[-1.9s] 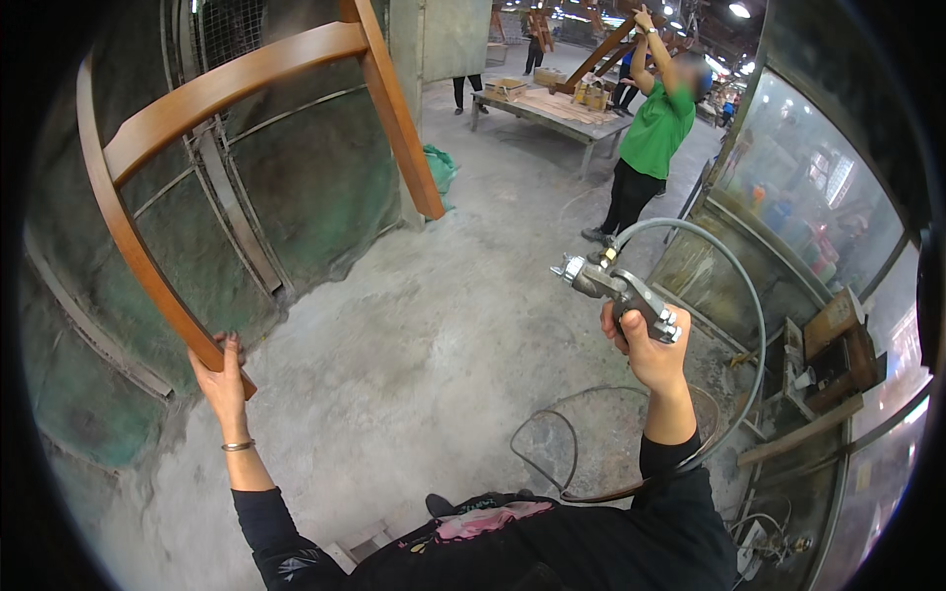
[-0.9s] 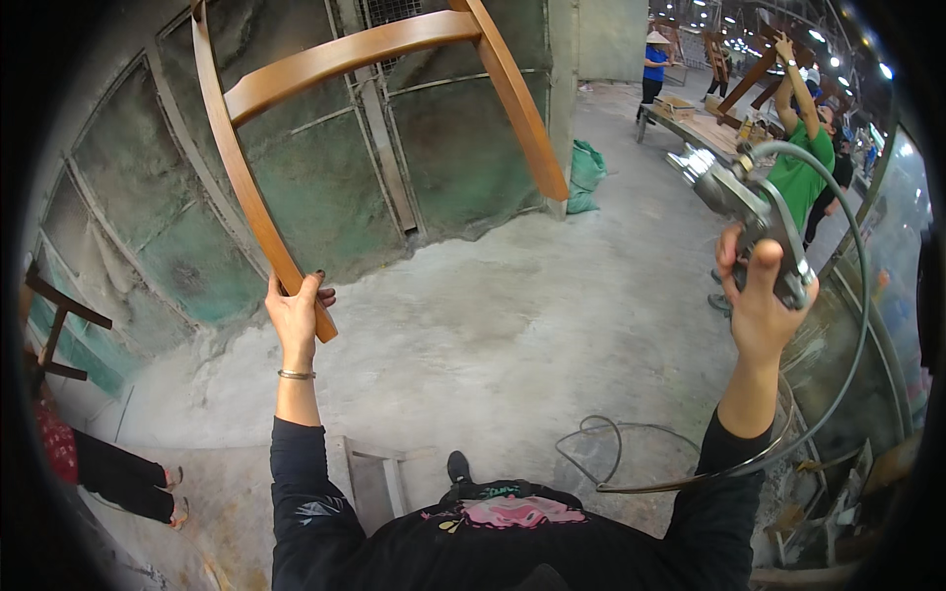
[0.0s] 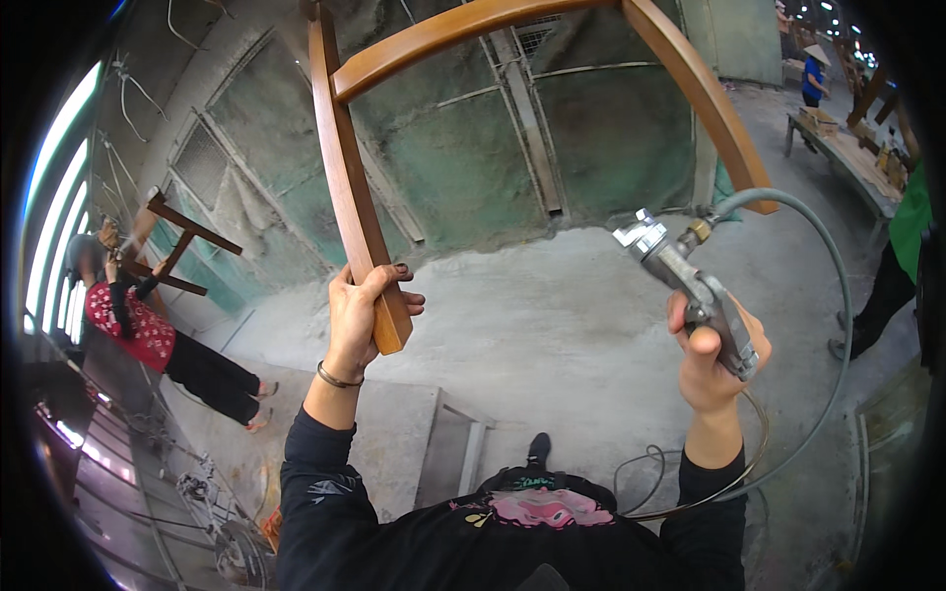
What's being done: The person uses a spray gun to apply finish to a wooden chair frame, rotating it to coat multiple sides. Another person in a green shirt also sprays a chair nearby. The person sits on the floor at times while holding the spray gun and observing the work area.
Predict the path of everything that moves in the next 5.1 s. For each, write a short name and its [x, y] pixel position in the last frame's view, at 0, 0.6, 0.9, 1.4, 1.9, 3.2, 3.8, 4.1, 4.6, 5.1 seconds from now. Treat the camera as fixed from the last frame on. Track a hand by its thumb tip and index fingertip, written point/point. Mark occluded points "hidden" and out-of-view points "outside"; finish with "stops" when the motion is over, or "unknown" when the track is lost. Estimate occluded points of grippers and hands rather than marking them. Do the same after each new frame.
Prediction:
brown wooden chair back frame: [470, 21] [463, 19] [465, 24] [462, 24] [454, 29] [411, 68] [396, 78] [368, 90] [383, 81] [377, 88]
metal spray gun with hoses: [692, 284] [790, 318] [783, 304] [723, 79] [700, 59] [471, 129] [503, 100] [398, 106] [360, 67] [356, 22]
left hand: [393, 267]/[391, 264] [379, 307]/[379, 304] [382, 303]/[384, 302] [381, 312]/[381, 308] [379, 326]/[380, 314] [390, 289]/[382, 279] [338, 240]/[305, 237] [465, 213]/[426, 190] [476, 205]/[445, 191] [487, 222]/[460, 204]
right hand: [665, 345]/[681, 271] [787, 349]/[765, 340] [764, 326]/[777, 301] [692, 70]/[717, 63] [662, 49]/[691, 40] [448, 156]/[469, 117] [493, 111]/[523, 106] [384, 124]/[422, 103] [352, 74]/[386, 75] [346, 30]/[384, 30]

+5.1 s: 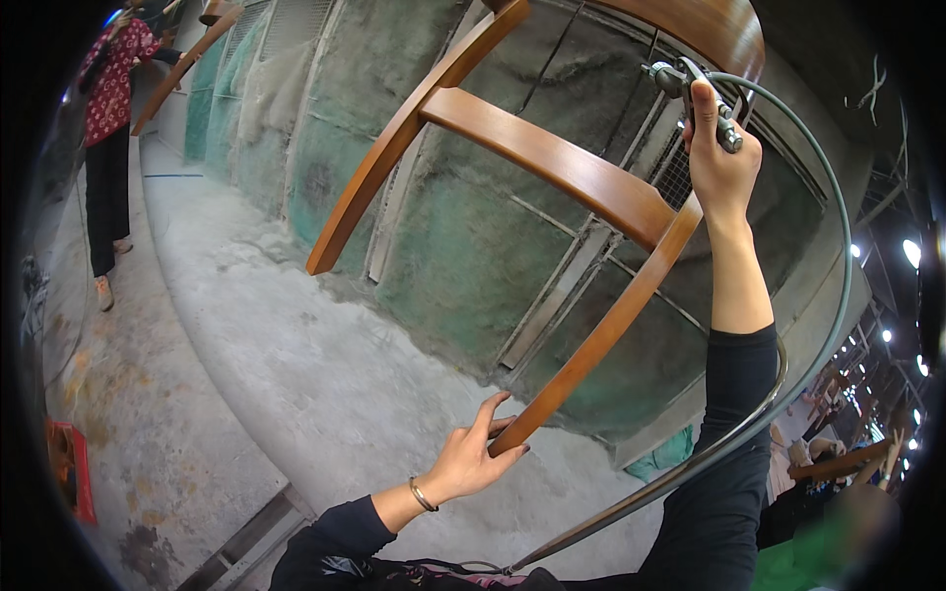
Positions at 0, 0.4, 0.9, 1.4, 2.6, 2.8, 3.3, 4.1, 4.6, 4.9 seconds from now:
brown wooden chair back frame: [550, 157] [543, 151] [531, 141] [510, 137] [510, 137] [510, 137] [510, 137] [479, 129] [468, 120] [465, 118]
metal spray gun with hoses: [695, 98] [668, 103] [507, 266] [476, 428] outside outside [444, 587] [748, 543] [760, 520] [778, 453]
left hand: [523, 449]/[506, 394] [510, 454]/[490, 402] [492, 445]/[475, 398] [423, 455]/[397, 413] outside outside outside/[476, 575] [438, 384]/[442, 377] [379, 367]/[397, 371] [356, 364]/[390, 379]
right hand: [688, 90]/[688, 141] [658, 95]/[662, 150] [484, 295]/[497, 269] [481, 465]/[481, 384] outside/[418, 585] [405, 589]/[411, 581] [424, 589]/[426, 581] [750, 544]/[726, 551] [765, 537]/[762, 502] [789, 475]/[772, 435]

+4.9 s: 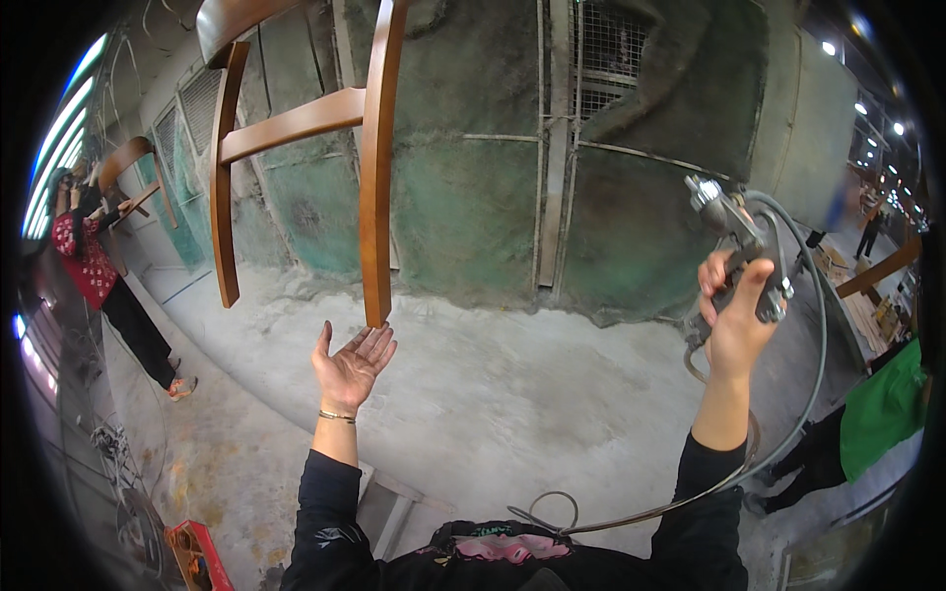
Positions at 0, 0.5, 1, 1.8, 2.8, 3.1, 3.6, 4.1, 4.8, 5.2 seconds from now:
brown wooden chair back frame: [293, 124] [279, 129] [275, 133] [273, 156] [254, 174] [236, 162] [201, 182] [207, 185] [175, 200] [169, 198]
metal spray gun with hoses: [742, 239] [642, 84] [633, 254] [599, 332] [559, 366] [462, 262] [276, 127] [266, 356] [260, 167] [189, 189]
left hand: [330, 324]/[371, 327] [312, 331]/[351, 332] [306, 334]/[346, 331] [308, 326]/[343, 327] [227, 314]/[242, 315] [206, 307]/[213, 304] [214, 295]/[216, 299] [225, 270]/[220, 270] [222, 290]/[216, 280] [229, 295]/[221, 287]
right hand: [766, 261]/[730, 222] [681, 65]/[633, 95] [672, 248]/[618, 235] [628, 333]/[587, 316] [555, 389]/[560, 346] [442, 282]/[480, 235] [261, 135]/[295, 135] [229, 378]/[307, 333] [227, 172]/[285, 172] [162, 183]/[204, 194]

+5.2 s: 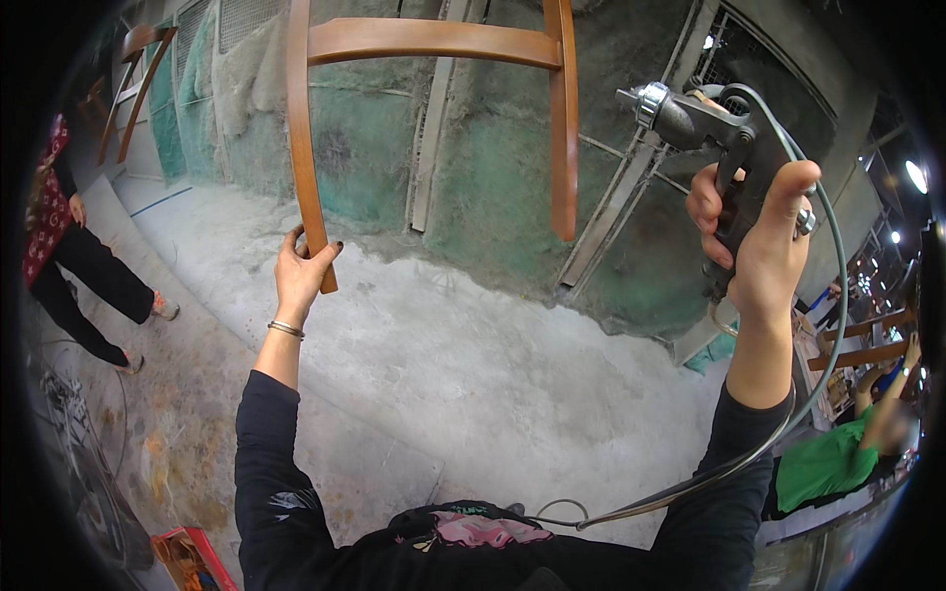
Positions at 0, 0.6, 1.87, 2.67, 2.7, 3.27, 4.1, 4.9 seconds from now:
brown wooden chair back frame: [435, 38] [410, 37] [348, 60] [315, 47] [325, 43] [367, 25] [325, 33] [342, 99]
metal spray gun with hoses: [727, 145] [705, 180] [575, 180] [469, 91] [475, 83] outside outside [592, 289]
left hand: [336, 245]/[305, 226] [357, 235]/[325, 222] [317, 225]/[323, 223] [361, 204]/[342, 186] [365, 200]/[345, 183] [391, 184]/[368, 170] [388, 189]/[358, 161] [352, 194]/[351, 154]
right hand: [808, 159]/[716, 165] [761, 215]/[688, 157] [550, 186]/[566, 158] [441, 103]/[453, 88] [454, 87]/[464, 74] outside outside [607, 303]/[593, 276]

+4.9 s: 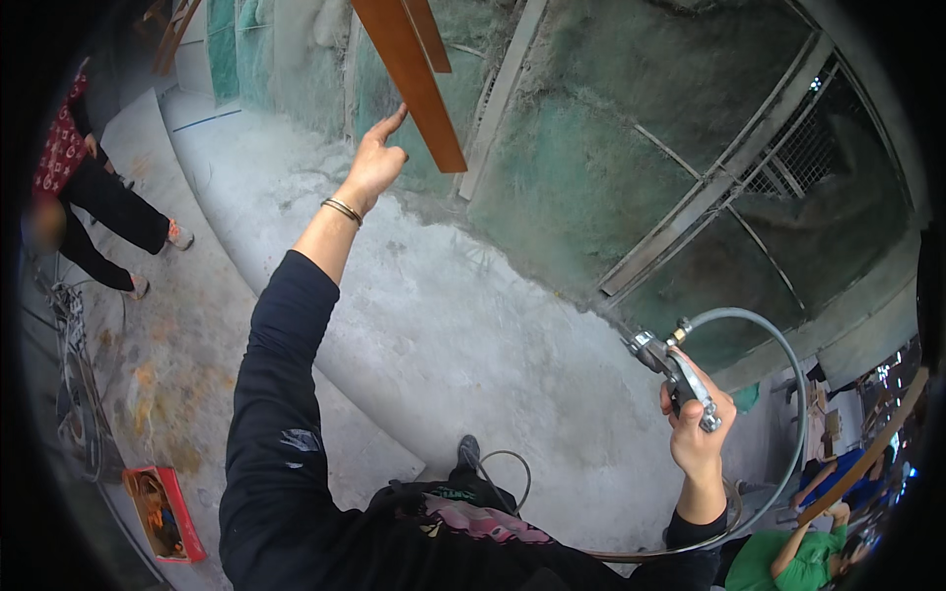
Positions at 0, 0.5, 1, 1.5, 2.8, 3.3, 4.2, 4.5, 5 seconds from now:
brown wooden chair back frame: [402, 33] [422, 19] outside outside outside outside outside outside outside
metal spray gun with hoses: [676, 375] [683, 316] [700, 283] [692, 200] [651, 213] [678, 185] [616, 126] [702, 162] [589, 13]
left hand: [397, 159]/[406, 108] [450, 130]/[440, 92] [453, 104]/[440, 86] outside outside outside outside outside outside
right hand: [694, 411]/[676, 350] [695, 326]/[679, 306] [714, 289]/[692, 279] [702, 204]/[689, 194] [667, 238]/[658, 210] [687, 242]/[700, 180] [619, 169]/[630, 129] [709, 200]/[719, 163] [605, 39]/[606, 10]

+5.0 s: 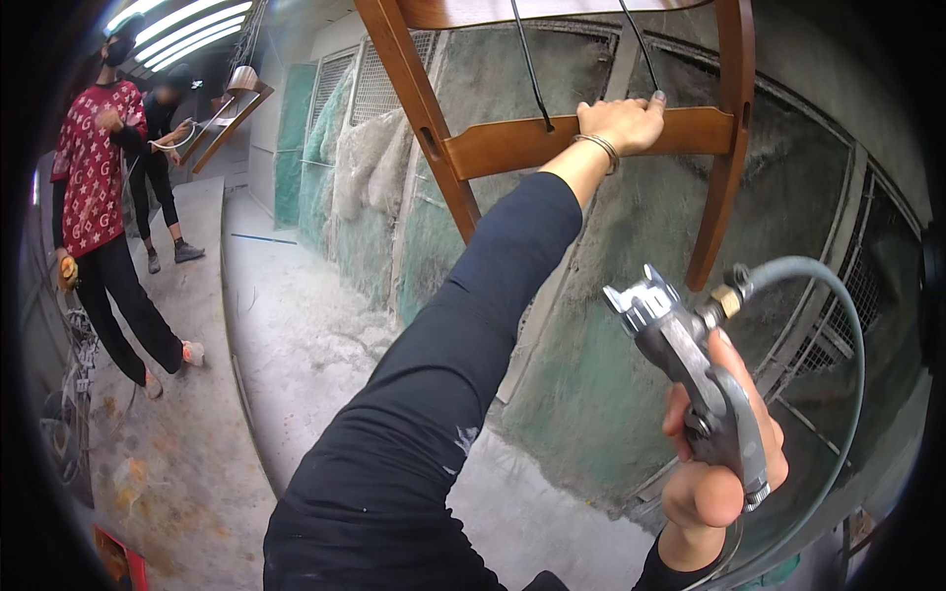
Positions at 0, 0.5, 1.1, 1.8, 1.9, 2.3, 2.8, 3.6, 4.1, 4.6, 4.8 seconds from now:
brown wooden chair back frame: [584, 136] [586, 131] [505, 168] [421, 262] [427, 244] [441, 136] [460, 216] hidden hidden hidden hidden
metal spray gun with hoses: [702, 384] [724, 380] [574, 450] [512, 477] [518, 480] [604, 529] [541, 541] outside outside outside outside
left hand: [658, 100]/[645, 112] [653, 94]/[639, 106] [624, 57]/[614, 60] [573, 67]/[565, 61] [552, 73]/[549, 85] [398, 96]/[408, 107] unknown
right hand: [714, 523]/[720, 333] [760, 525]/[753, 332] [520, 524]/[580, 413] [487, 516]/[521, 449] [497, 513]/[528, 460] [575, 547]/[606, 516] [532, 538]/[544, 529] outside/[567, 585] outside outside outside

